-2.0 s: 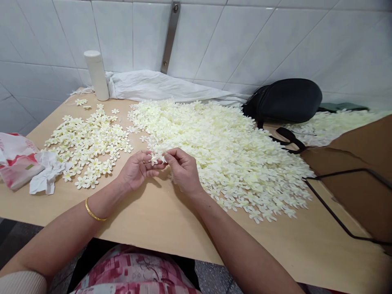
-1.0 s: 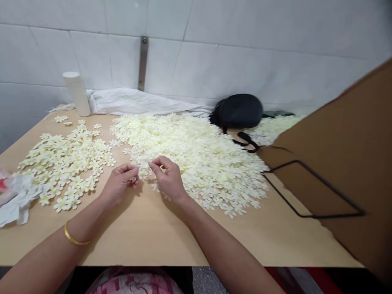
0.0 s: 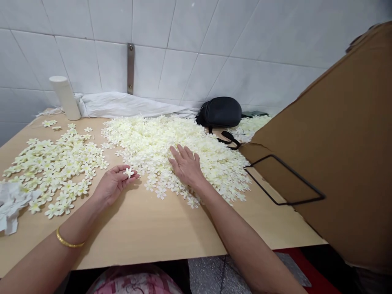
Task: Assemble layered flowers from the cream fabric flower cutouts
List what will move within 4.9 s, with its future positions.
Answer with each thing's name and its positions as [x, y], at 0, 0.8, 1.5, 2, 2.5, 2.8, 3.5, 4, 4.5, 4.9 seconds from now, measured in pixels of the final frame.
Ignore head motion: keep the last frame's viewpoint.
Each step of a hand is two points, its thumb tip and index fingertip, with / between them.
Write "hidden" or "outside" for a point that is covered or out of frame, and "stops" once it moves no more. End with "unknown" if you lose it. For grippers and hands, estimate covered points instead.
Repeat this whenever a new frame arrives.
left hand: [130, 176]/[128, 168] [131, 178]/[129, 167] [133, 178]/[130, 171] [132, 171]/[131, 173] [134, 173]/[130, 176] [135, 173]/[131, 175] [133, 179]/[131, 168] [137, 181]/[135, 174] [139, 177]/[134, 176] [130, 176]/[126, 175]
right hand: [170, 159]/[169, 148] [128, 175]/[131, 175] [135, 167]/[139, 179] [135, 169]/[138, 175] [134, 170]/[136, 176] [152, 157]/[151, 161] [144, 164]/[141, 169] [133, 173]/[139, 178] [136, 169]/[141, 182] [138, 166]/[140, 175]

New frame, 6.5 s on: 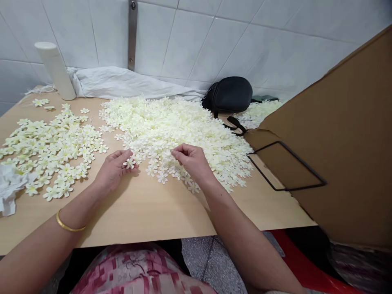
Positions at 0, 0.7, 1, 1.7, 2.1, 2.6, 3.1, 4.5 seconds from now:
cream layered fabric flower: [130, 163] [134, 159] [135, 157] [140, 162] [137, 161] [138, 159] [135, 160] [133, 163]
left hand: [135, 152]/[132, 156] [123, 141]/[132, 151] [132, 150]/[133, 155] [142, 158]/[138, 166] [139, 162]/[135, 167] [144, 163]/[143, 158] [138, 160]/[136, 166] [137, 162]/[135, 165]
right hand: [172, 151]/[174, 157] [135, 162]/[133, 162] [139, 159]/[133, 162] [140, 151]/[147, 165] [136, 151]/[139, 165] [140, 151]/[135, 158] [134, 158]/[137, 160] [151, 140]/[149, 154]

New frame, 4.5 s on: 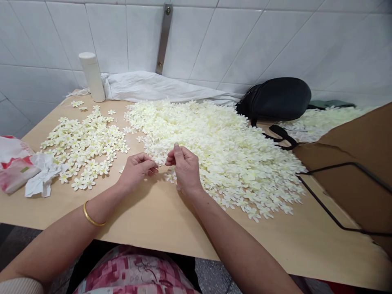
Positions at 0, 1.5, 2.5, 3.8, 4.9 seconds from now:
cream layered fabric flower: [153, 165] [152, 160] [154, 161] [145, 160] [154, 162]
left hand: [157, 164]/[154, 167] [155, 158]/[150, 163] [157, 154]/[152, 163] [139, 141]/[149, 149] [157, 162]/[156, 166]
right hand: [174, 143]/[170, 158] [161, 160]/[154, 161] [163, 155]/[165, 163] [148, 166]/[145, 161] [154, 158]/[157, 164]

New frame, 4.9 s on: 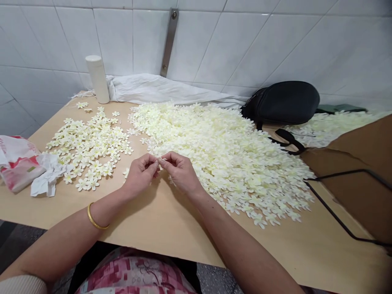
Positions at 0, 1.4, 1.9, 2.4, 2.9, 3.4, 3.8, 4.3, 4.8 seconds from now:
cream layered fabric flower: [159, 164] [154, 165] [154, 169] [151, 171] [151, 170] [149, 167] [149, 163] [149, 163] [154, 160]
cream fabric flower cutout: hidden [161, 157] [159, 158] [162, 158] [221, 136] hidden hidden hidden hidden
left hand: [161, 164]/[160, 168] [157, 162]/[154, 157] [161, 164]/[158, 168] [160, 161]/[157, 167] [155, 150]/[159, 160] [141, 143]/[153, 155] [143, 143]/[157, 150] [149, 145]/[155, 150] [157, 154]/[161, 162]
right hand: [158, 160]/[162, 166] [163, 155]/[164, 160] [161, 156]/[161, 166] [168, 155]/[167, 163] [215, 132]/[210, 132] [154, 161]/[155, 165] [152, 163]/[153, 163] [153, 163]/[154, 167] [159, 159]/[158, 162]

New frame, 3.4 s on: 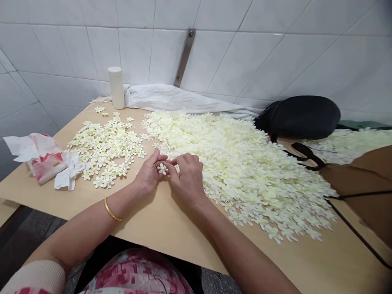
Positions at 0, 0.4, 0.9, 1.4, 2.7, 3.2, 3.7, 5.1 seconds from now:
cream layered fabric flower: [162, 169] [163, 165] [164, 165] [168, 162] [168, 162] [174, 167] [168, 163] [169, 166]
left hand: [157, 145]/[167, 157] [160, 145]/[171, 153] [165, 148]/[170, 153] [172, 157]/[175, 165] [177, 163]/[174, 169] [179, 164]/[173, 165] [173, 162]/[169, 166] [174, 159]/[169, 167]
right hand: [168, 163]/[168, 167] [165, 165]/[165, 165] [167, 165]/[168, 169] [174, 161]/[173, 165] [173, 160]/[170, 163] [179, 156]/[181, 168] [172, 159]/[174, 166] [179, 154]/[180, 167]

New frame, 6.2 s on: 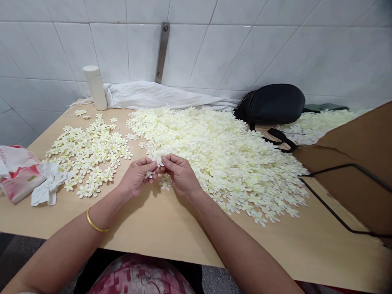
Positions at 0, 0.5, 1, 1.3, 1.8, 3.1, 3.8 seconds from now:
left hand: [161, 163]/[154, 168] [160, 161]/[155, 164] [157, 162]/[154, 165] [154, 159]/[152, 163] [158, 159]/[153, 166] [141, 146]/[150, 151] [159, 165]/[158, 169]
right hand: [161, 158]/[162, 167] [159, 160]/[162, 171] [159, 160]/[161, 170] [160, 159]/[161, 167] [160, 160]/[160, 166] [152, 167]/[149, 164] [155, 163]/[155, 169]

